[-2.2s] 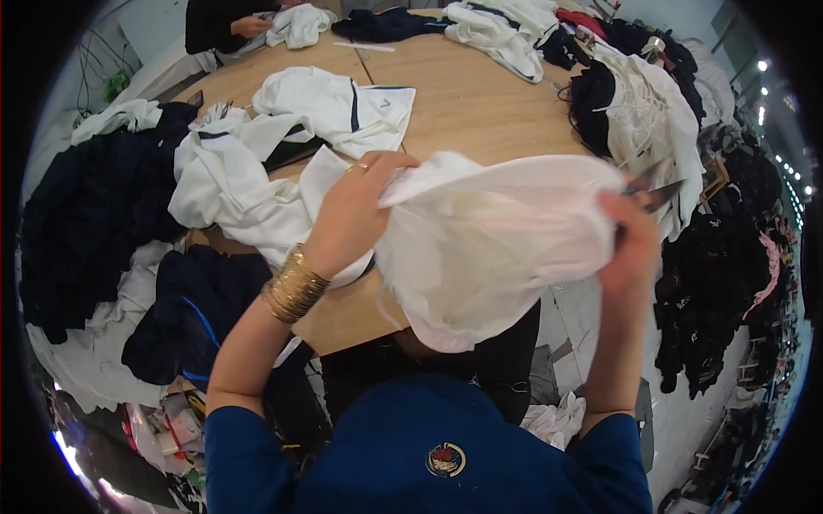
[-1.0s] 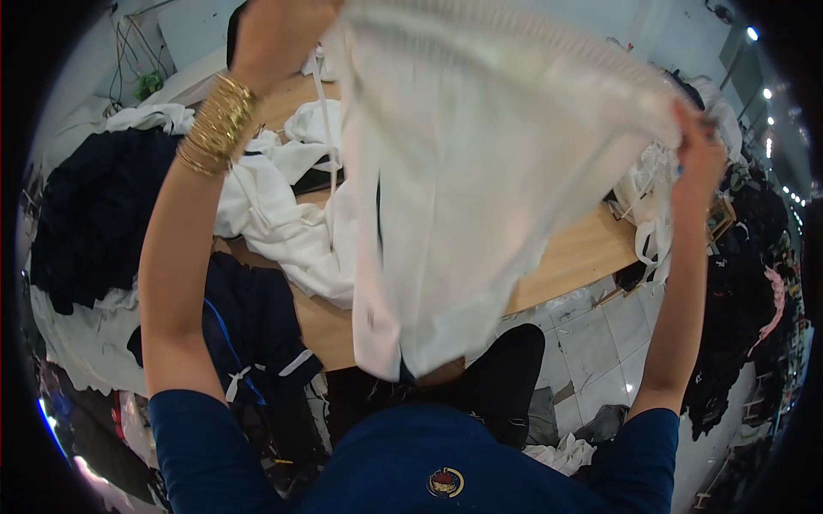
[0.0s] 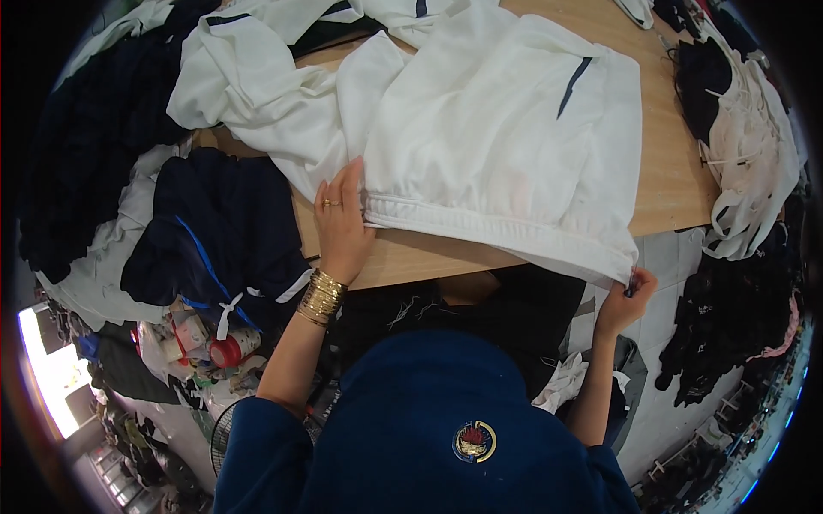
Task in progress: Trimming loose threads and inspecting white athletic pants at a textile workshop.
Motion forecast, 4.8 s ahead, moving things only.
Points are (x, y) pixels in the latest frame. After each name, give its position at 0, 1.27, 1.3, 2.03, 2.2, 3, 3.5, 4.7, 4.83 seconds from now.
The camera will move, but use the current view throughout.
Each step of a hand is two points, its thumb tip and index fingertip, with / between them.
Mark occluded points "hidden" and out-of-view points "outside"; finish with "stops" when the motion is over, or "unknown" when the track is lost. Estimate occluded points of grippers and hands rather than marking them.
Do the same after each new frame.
white athletic pants with navy stripe: (495, 141) (523, 140) (525, 139) (559, 149) (559, 148) (563, 153) (563, 152) (561, 154) (552, 151)
blue thread snips: (631, 285) (568, 249) (567, 249) (585, 267) (581, 257) (587, 264) (586, 264) (590, 265) (600, 259)
left hand: (373, 209)/(360, 161) (513, 255)/(516, 242) (515, 247)/(517, 235) (542, 227)/(538, 198) (542, 226)/(541, 199) (558, 237)/(544, 197) (557, 237)/(544, 198) (554, 238)/(544, 203) (546, 237)/(534, 199)
right hand: (618, 272)/(629, 266) (555, 239)/(558, 231) (551, 239)/(554, 230) (572, 257)/(586, 246) (566, 262)/(587, 254) (575, 262)/(595, 260) (574, 263)/(593, 261) (577, 262)/(596, 260) (584, 257)/(601, 254)

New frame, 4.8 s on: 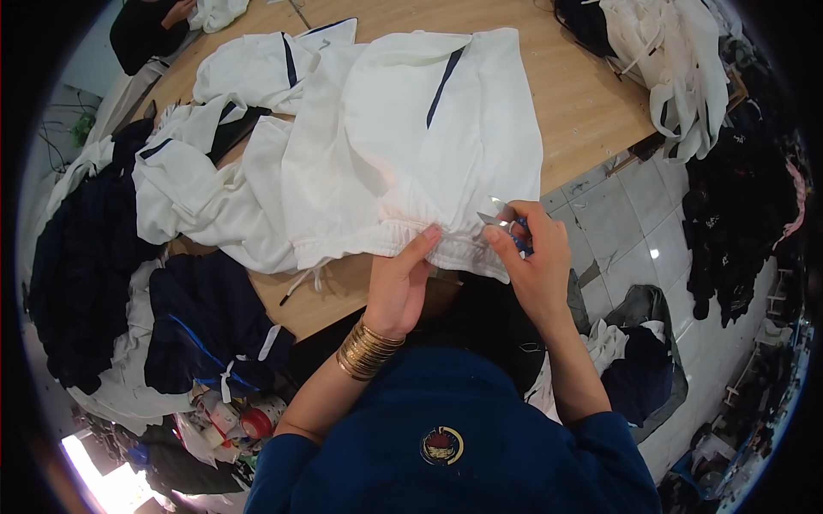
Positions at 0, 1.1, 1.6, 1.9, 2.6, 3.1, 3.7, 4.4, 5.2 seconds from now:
white athletic pants with navy stripe: (411, 152) (396, 197) (400, 194) (385, 177) (406, 182) stops
blue thread snips: (507, 226) (569, 168) (523, 150) (509, 180) (541, 204) (510, 205) (526, 202) (538, 225) (546, 214)
left hand: (435, 231)/(422, 200) (285, 302)/(277, 270) (296, 280)/(299, 279) (458, 159)/(471, 154) (457, 173)/(459, 188) (460, 176)/(462, 192) (459, 177)/(462, 193) (466, 189)/(468, 212) (439, 205)/(443, 224)
right hand: (485, 232)/(508, 221) (554, 165)/(559, 161) (506, 156)/(508, 143) (477, 182)/(473, 176) (518, 204)/(537, 179) (494, 211)/(513, 190) (506, 207)/(520, 192) (502, 213)/(505, 198) (512, 220)/(515, 230)

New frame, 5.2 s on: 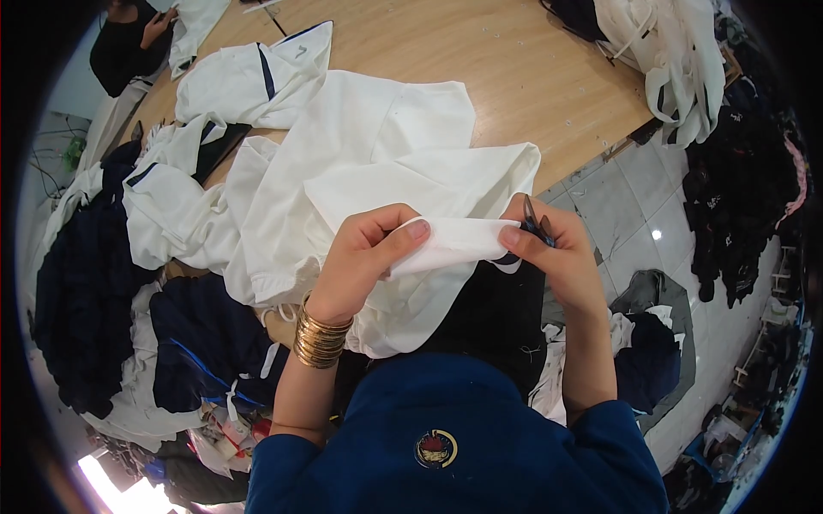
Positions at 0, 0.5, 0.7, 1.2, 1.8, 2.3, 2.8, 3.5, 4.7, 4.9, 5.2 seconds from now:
white athletic pants with navy stripe: (386, 199) (381, 206) (380, 209) (378, 216) (355, 221) (354, 223) (364, 216) (353, 217) stops
blue thread snips: (535, 224) (537, 232) (537, 240) (536, 255) (452, 361) (433, 364) (424, 357) (466, 295) (509, 257) (509, 256) (502, 256)
left hand: (419, 222)/(426, 240) (419, 242)/(420, 254) (416, 250)/(417, 258) (411, 275)/(406, 275) (351, 254)/(335, 256) (350, 263)/(330, 268) (338, 296)/(330, 296) (350, 295)/(340, 293) (366, 284)/(366, 274) (363, 282)/(363, 272) (358, 281)/(358, 271)
right hand: (498, 233)/(503, 242) (503, 239)/(509, 252) (502, 249)/(505, 257) (496, 267)/(503, 265) (453, 328)/(427, 318) (436, 338)/(408, 326) (432, 341)/(405, 331) (445, 299)/(441, 286) (474, 257)/(474, 268) (473, 256)/(473, 267) (469, 261)/(467, 268)

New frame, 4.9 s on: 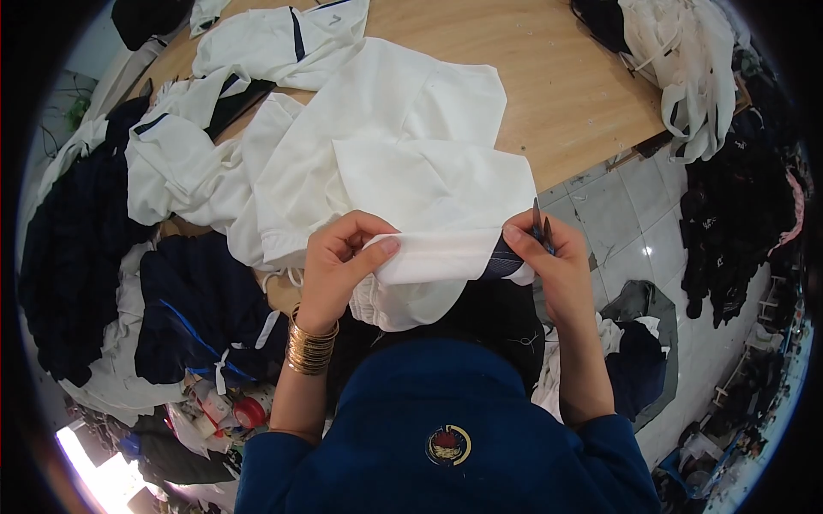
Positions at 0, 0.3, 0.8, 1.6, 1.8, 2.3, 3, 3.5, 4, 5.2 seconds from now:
blue thread snips: (541, 230) (534, 230) (529, 241) (539, 297) (540, 298) (525, 292) (546, 242) (550, 240) (576, 240) hidden
left hand: (392, 243)/(391, 234) (388, 241)/(387, 232) (387, 243)/(386, 234) (395, 279)/(394, 272) (397, 279)/(395, 273) (390, 265)/(387, 252) (428, 267)/(425, 264) (431, 260)/(428, 259) (427, 252)/(428, 253) (422, 244)/(427, 249)
right hand: (508, 226)/(505, 238) (503, 231)/(499, 239) (498, 243)/(496, 243) (520, 274)/(534, 263) (519, 275)/(536, 264) (505, 268)/(504, 255) (509, 245)/(514, 254) (509, 243)/(517, 252) (550, 234)/(542, 234) (526, 360)/(520, 359)

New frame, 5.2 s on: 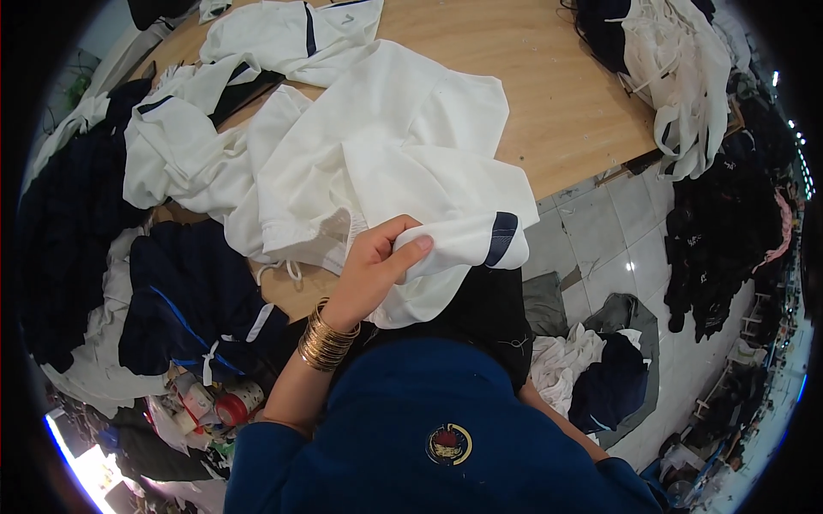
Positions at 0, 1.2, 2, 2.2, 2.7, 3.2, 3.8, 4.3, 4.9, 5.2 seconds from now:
blue thread snips: hidden (498, 297) (475, 278) (478, 278) (478, 275) (479, 272) (486, 277) (485, 277) (483, 277) (523, 279)
left hand: (426, 241)/(429, 247) (433, 254)/(434, 261) (436, 257)/(437, 264) (438, 258)/(437, 264) (442, 255)/(445, 262) (449, 254)/(450, 259) (449, 252)/(451, 256) (448, 253)/(452, 258) (448, 254)/(452, 259) (442, 255)/(445, 257)
right hand: (512, 365)/(506, 365) (462, 305)/(484, 274) (461, 288)/(480, 272) (463, 287)/(481, 273) (464, 285)/(482, 272) (467, 281)/(486, 271) (474, 286)/(489, 275) unknown

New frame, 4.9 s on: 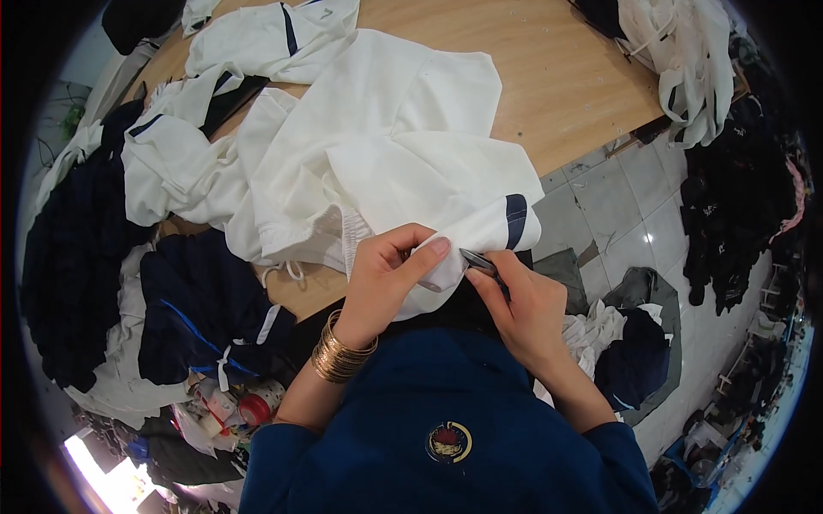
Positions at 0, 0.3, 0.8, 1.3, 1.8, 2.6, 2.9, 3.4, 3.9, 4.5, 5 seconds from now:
blue thread snips: (482, 265) (525, 265) (544, 231) (555, 223) (535, 226) (513, 255) stops
left hand: (442, 244)/(449, 248) (435, 245)/(441, 246) (420, 250)/(423, 250) (433, 263)/(431, 260) (481, 243)/(474, 251) (470, 234)/(473, 236) (470, 237)/(472, 238) (469, 238)/(473, 239) (472, 240)/(472, 242) (472, 239)/(476, 240) (467, 230)/(471, 236)
right hand: (470, 274)/(487, 263) (492, 269)/(515, 238) (509, 240)/(511, 243) (522, 231)/(520, 238) (503, 228)/(508, 240) (500, 268)/(517, 252) stops

